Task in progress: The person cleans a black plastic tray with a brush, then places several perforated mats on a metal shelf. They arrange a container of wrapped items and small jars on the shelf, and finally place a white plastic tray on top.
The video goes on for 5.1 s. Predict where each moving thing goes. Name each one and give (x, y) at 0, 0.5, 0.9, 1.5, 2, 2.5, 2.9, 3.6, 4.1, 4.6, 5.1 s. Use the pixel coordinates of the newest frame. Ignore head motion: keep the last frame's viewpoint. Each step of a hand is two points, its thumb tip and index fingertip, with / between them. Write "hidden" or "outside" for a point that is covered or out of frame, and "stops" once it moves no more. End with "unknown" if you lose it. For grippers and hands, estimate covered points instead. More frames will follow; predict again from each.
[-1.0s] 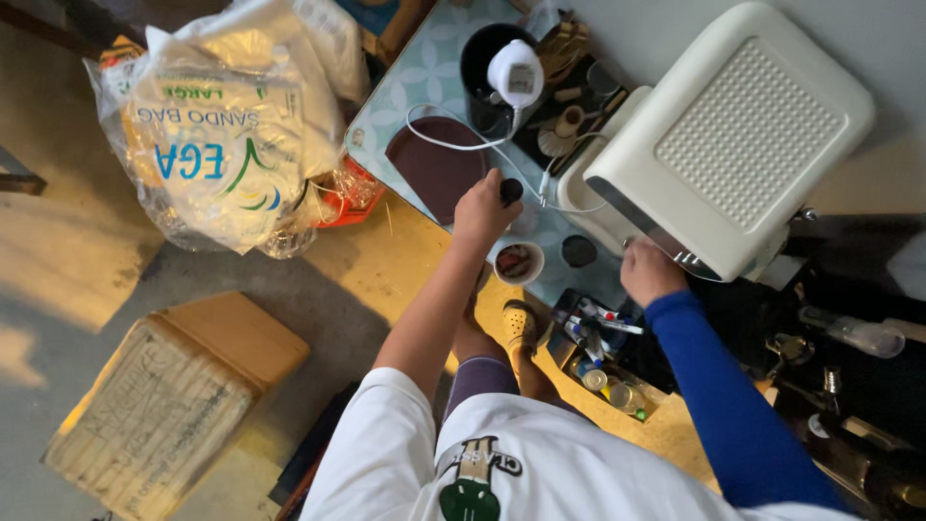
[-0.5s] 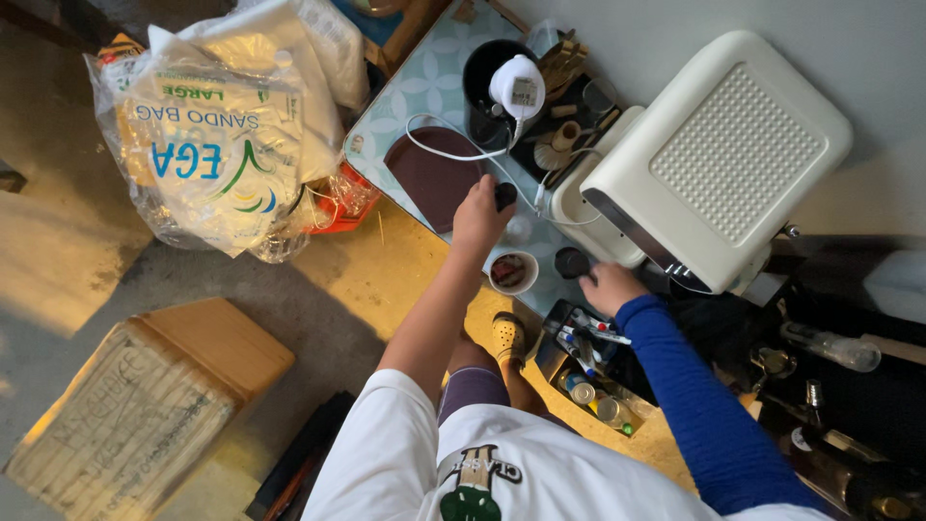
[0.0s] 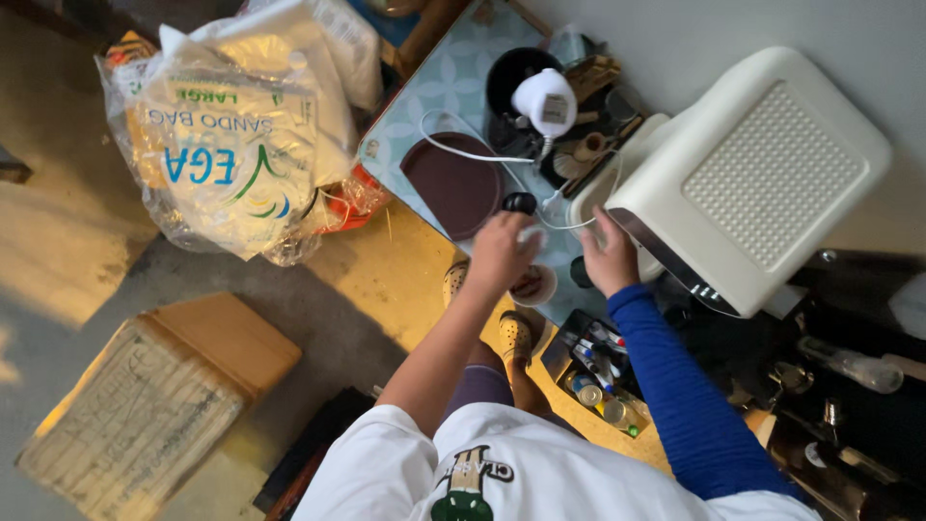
cream espresso machine: (748, 184) (748, 184) (748, 184) (748, 184) (748, 184) (741, 185) (740, 183) outside outside outside outside
left hand: (539, 236)/(530, 218) (554, 202)/(552, 170) (547, 198)/(541, 159) (600, 157)/(589, 143) (626, 147)/(603, 131) (675, 119)/(652, 133) (679, 118)/(663, 127) (776, 38)/(753, 76) (553, 132)/(609, 44) outside outside
right hand: (578, 222)/(591, 193) (548, 171)/(594, 128) (540, 258)/(545, 219) (705, 256)/(711, 244) (705, 262)/(713, 252) (734, 226)/(745, 236) (726, 229)/(714, 230) outside/(901, 207) unknown

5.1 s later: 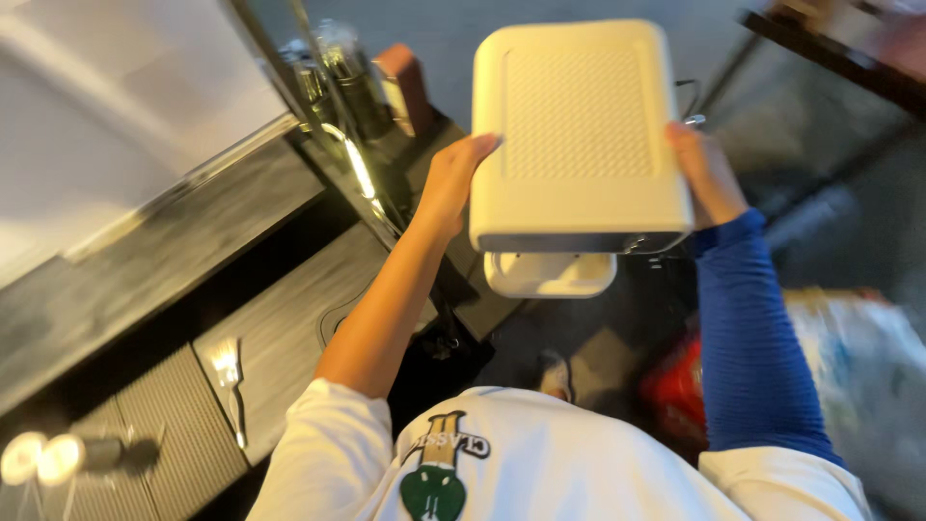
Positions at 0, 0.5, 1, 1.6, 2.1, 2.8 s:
cream espresso machine: (576, 148) (442, 140) (424, 156) (412, 136) stops
left hand: (487, 140)/(504, 145) (383, 173)/(392, 171) (363, 195)/(369, 195) (347, 171)/(359, 171) (341, 171)/(352, 170) (345, 161)/(355, 167)
right hand: (675, 125)/(649, 131) (491, 99)/(482, 119) (471, 112)/(477, 132) (456, 93)/(469, 117) (452, 91)/(463, 116) (450, 88)/(462, 115)

